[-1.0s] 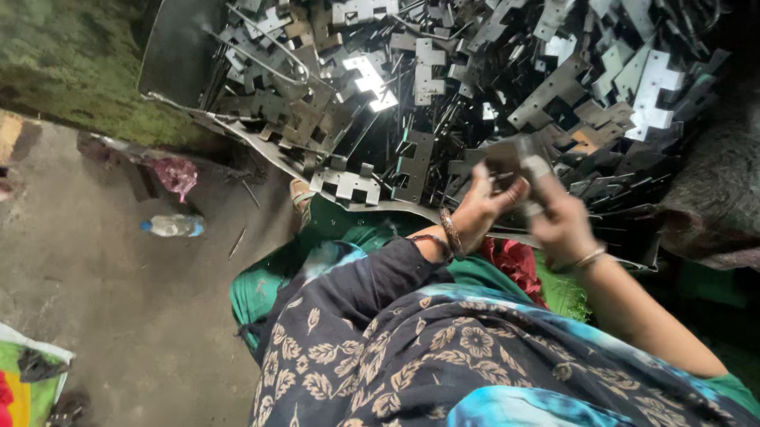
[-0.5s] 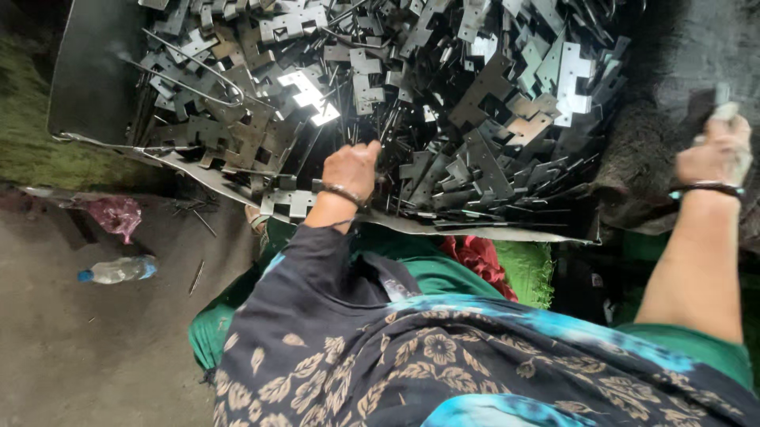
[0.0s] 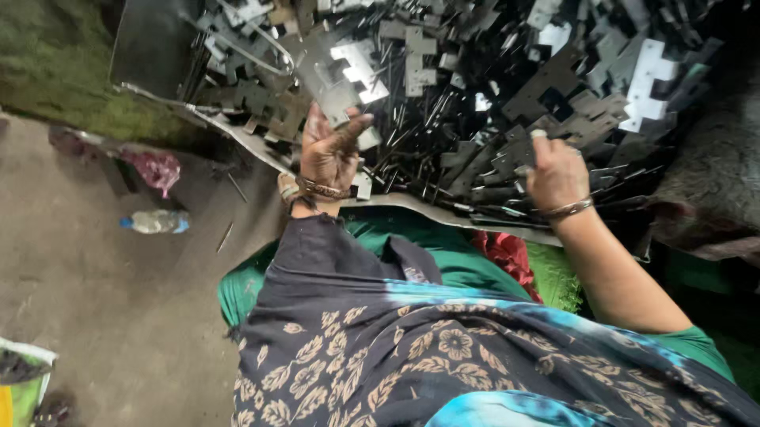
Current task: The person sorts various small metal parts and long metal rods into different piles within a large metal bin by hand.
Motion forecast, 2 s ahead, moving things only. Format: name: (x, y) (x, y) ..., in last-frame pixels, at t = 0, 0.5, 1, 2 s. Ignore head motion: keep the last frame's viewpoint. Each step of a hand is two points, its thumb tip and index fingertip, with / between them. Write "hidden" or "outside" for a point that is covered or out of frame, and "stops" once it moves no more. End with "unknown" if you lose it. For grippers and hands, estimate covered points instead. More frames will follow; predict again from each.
silver notched hinge plate: (327, 78) (414, 155) (399, 146) hidden
dark notched hinge plate: (518, 155) (577, 150) (512, 152) hidden
left hand: (347, 118)/(330, 93) (412, 155)/(413, 154) (431, 146)/(448, 138) (380, 131)/(365, 137)
right hand: (527, 171)/(534, 135) (590, 154)/(596, 135) (514, 166)/(521, 123) outside

